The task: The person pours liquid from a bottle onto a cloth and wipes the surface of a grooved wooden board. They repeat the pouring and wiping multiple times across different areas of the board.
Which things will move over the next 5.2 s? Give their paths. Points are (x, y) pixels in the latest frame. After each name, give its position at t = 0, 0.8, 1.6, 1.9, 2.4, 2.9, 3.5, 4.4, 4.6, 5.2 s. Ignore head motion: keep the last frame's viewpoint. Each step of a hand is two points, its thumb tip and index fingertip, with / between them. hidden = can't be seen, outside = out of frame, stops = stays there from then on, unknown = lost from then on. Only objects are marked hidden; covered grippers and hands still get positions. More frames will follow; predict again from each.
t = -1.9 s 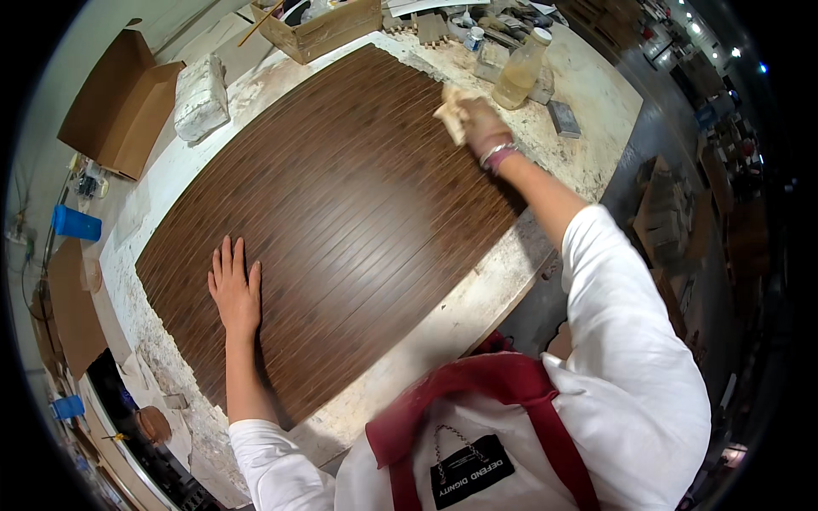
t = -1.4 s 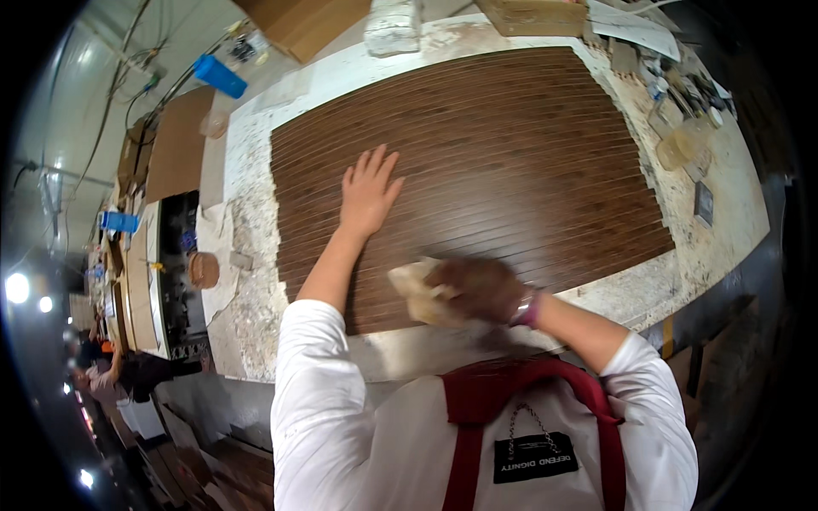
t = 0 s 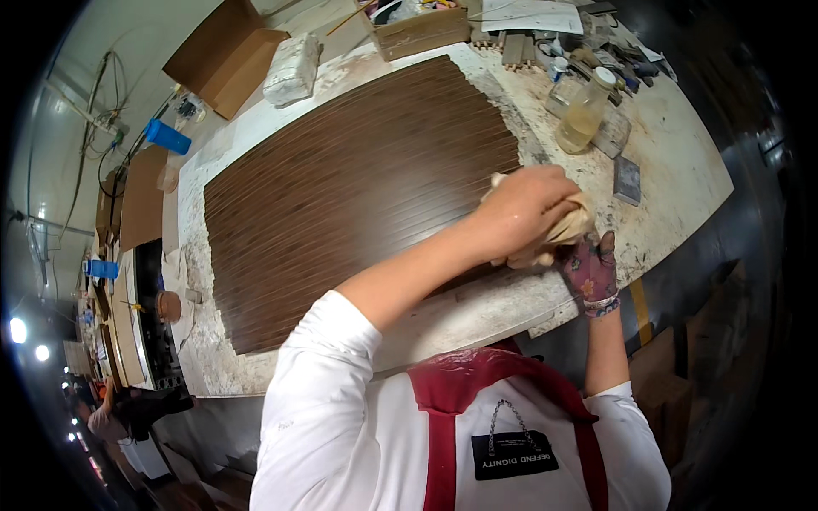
stained cream cloth: (565, 222) (573, 75) (607, 180) (598, 179) (591, 187) (566, 190) (575, 190) (620, 220) (610, 233) (417, 163)
clear plastic bottle with white cap: (583, 115) hidden (564, 113) (537, 96) (534, 103) (538, 122) (527, 124) (582, 140) (580, 133) (594, 139)
left hand: (570, 208)/(573, 196) (593, 134)/(586, 100) (580, 123)/(606, 119) (550, 112)/(580, 113) (548, 111)/(575, 116) (546, 136)/(570, 137) (534, 137)/(557, 135) (580, 143)/(581, 114) (575, 141)/(577, 105) (259, 241)/(247, 220)
right hand: (621, 232)/(572, 212) (579, 93)/(580, 58) (652, 164)/(632, 145) (639, 175)/(614, 154) (637, 186)/(618, 160) (607, 183)/(584, 165) (607, 191)/(595, 173) (647, 228)/(634, 205) (641, 240)/(628, 219) (426, 188)/(427, 164)

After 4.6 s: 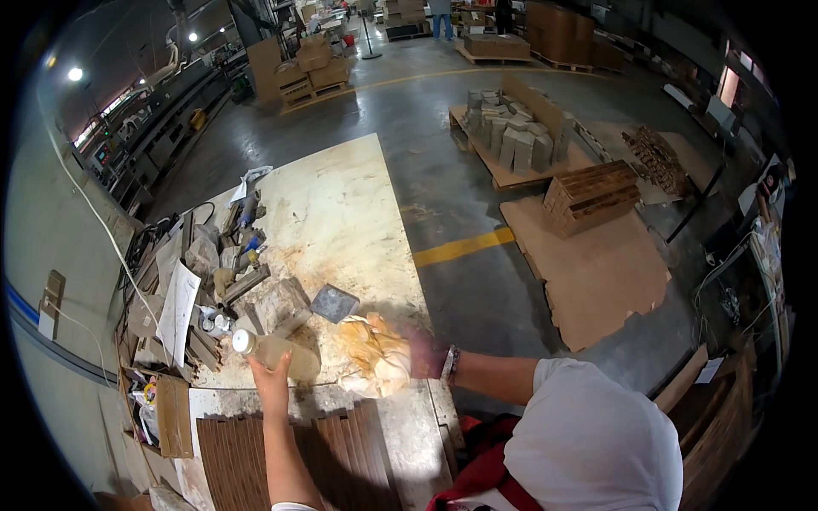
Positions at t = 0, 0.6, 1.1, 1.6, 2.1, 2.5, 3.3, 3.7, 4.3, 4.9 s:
stained cream cloth: (373, 355) (280, 510) (297, 489) outside (270, 487) (256, 448) (236, 467) (231, 477) (216, 427) (212, 467)
left hand: (285, 359)/(254, 341) outside outside outside outside stops
right hand: (386, 320)/(364, 327) outside/(282, 504) (304, 485)/(287, 482) outside (268, 487)/(247, 475) (261, 456)/(241, 436) (252, 481)/(237, 462) (258, 493)/(245, 473) (238, 458)/(220, 438) (224, 490)/(206, 467)

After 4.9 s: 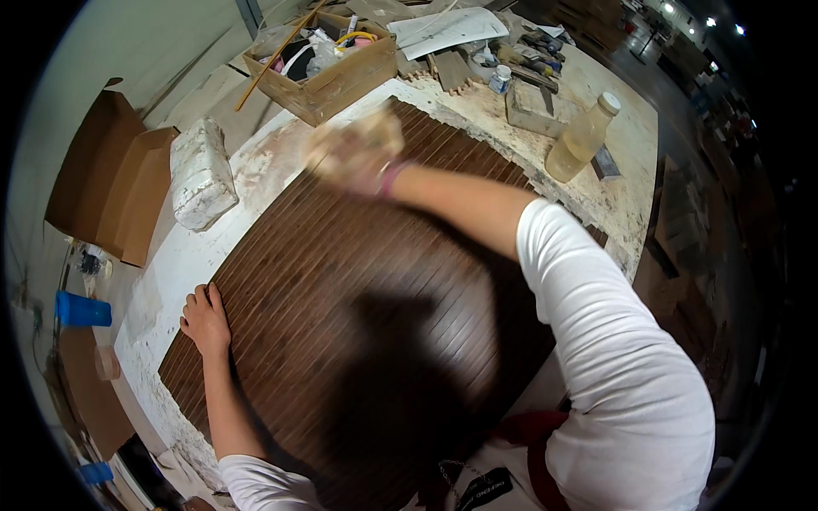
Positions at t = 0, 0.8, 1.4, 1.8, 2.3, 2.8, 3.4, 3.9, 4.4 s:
stained cream cloth: (348, 146) (389, 105) (375, 113) (374, 111) (319, 153) (347, 172) (395, 95) (377, 84) (285, 193)
left hand: (214, 281)/(206, 282) (241, 252)/(224, 247) (252, 234)/(234, 233) (253, 234)/(236, 233) (252, 237)/(234, 235) (251, 238)/(233, 238) (252, 235)/(233, 234) (242, 253)/(225, 241) (206, 300)/(199, 293)
right hand: (329, 177)/(332, 140) (338, 148)/(332, 126) (358, 141)/(354, 124) (349, 133)/(346, 112) (327, 189)/(314, 176) (354, 180)/(336, 166) (402, 113)/(403, 92) (387, 107)/(387, 99) (271, 228)/(261, 205)

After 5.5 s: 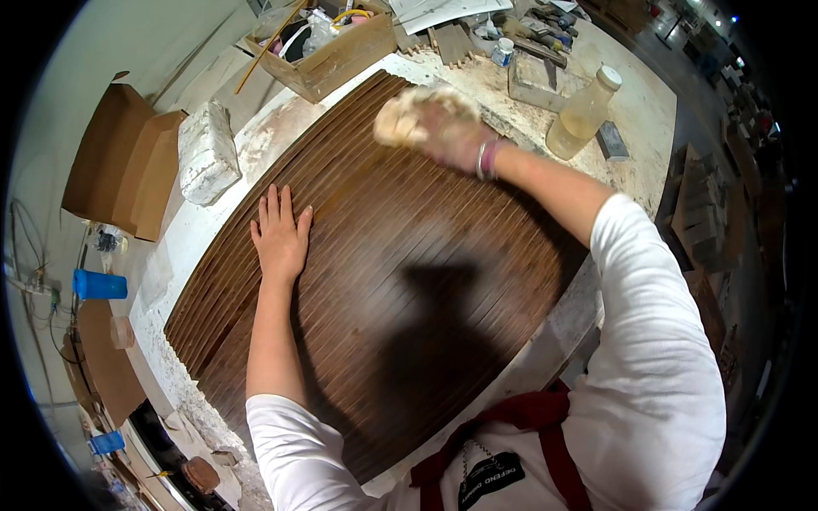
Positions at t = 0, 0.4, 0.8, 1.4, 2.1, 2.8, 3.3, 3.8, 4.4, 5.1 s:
stained cream cloth: (415, 116) (442, 97) (424, 98) (473, 85) (505, 98) (417, 73) (212, 290) (292, 216) (278, 224) (252, 254)
dark grooved wooden slat board: (377, 268) (382, 268) (381, 268) (379, 267) (384, 277) (381, 287) (381, 280) (381, 280) (381, 280) (370, 290)
left hand: (309, 209)/(286, 187) (315, 206)/(286, 185) (308, 204)/(283, 184) (309, 207)/(285, 184) (230, 217)/(224, 221) (197, 286)/(189, 281) (184, 314)/(180, 303) (295, 249)/(279, 216) (269, 264)/(253, 250) (254, 286)/(235, 270)
right hand: (422, 138)/(415, 108) (445, 120)/(441, 102) (437, 112)/(427, 111) (466, 92)/(467, 88) (514, 90)/(513, 83) (425, 77)/(426, 66) (219, 335)/(200, 307) (290, 176)/(293, 156) (314, 162)/(307, 139) (308, 152)/(304, 127)

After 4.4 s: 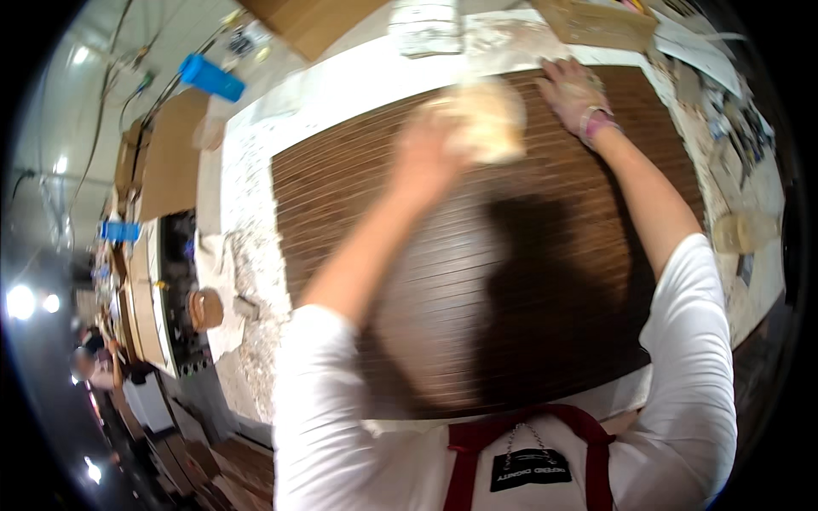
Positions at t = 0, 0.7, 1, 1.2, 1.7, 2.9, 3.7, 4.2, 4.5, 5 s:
stained cream cloth: (483, 120) (440, 130) (525, 136) (381, 133) (389, 120) (462, 131) (259, 179) (282, 172) (402, 170) (291, 185)
left hand: (449, 148)/(438, 125) (421, 160)/(407, 132) (500, 162)/(489, 130) (367, 159)/(351, 136) (383, 142)/(365, 121) (452, 161)/(444, 123) (266, 188)/(264, 181) (282, 193)/(277, 181) (392, 193)/(383, 169) (292, 207)/(284, 192)

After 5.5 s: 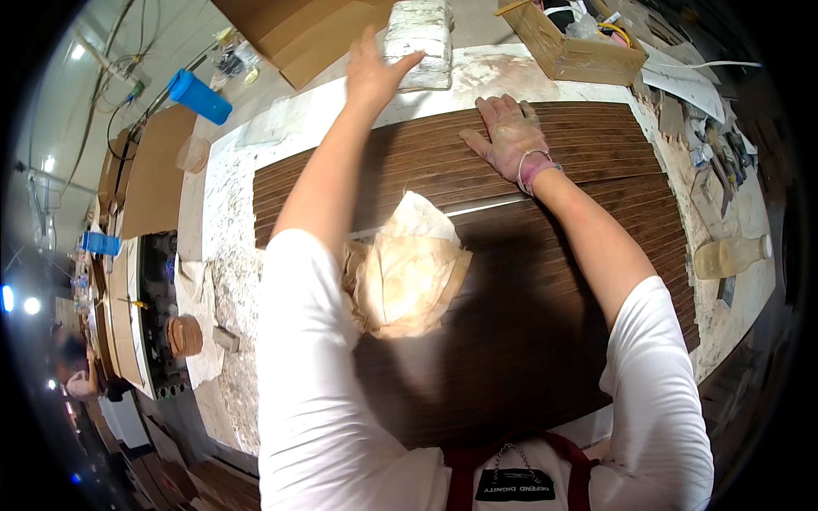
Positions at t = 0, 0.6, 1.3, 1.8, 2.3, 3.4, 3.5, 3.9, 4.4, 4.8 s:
stained cream cloth: (406, 271) (406, 271) (468, 284) (614, 428) (673, 405) (763, 238) (760, 236) (744, 311) (729, 333) (723, 340)
clear plastic bottle with white cap: (731, 255) (731, 255) (731, 255) (731, 255) (731, 255) (723, 273) (720, 274) (744, 283) stops
dark grooved wooden slat board: (479, 268) (475, 273) (481, 239) stops
white wrapped block: (421, 45) (438, 50) (434, 57) stops
left hand: (421, 62)/(375, 31) (453, 90)/(426, 56) (452, 318)/(459, 282) (535, 380)/(529, 370) (681, 368)/(676, 359) (721, 263)/(716, 233) (721, 273)/(720, 238) (723, 280)/(742, 261) (736, 279)/(742, 282) (731, 279)/(738, 283)
right hand: (468, 135)/(485, 101) (472, 133)/(488, 99) (531, 300)/(540, 230) (675, 410)/(666, 382) (703, 391)/(697, 344) (747, 258)/(766, 231) (746, 258)/(762, 230) (744, 316)/(742, 297) (734, 330)/(730, 313) (732, 334)/(725, 311)

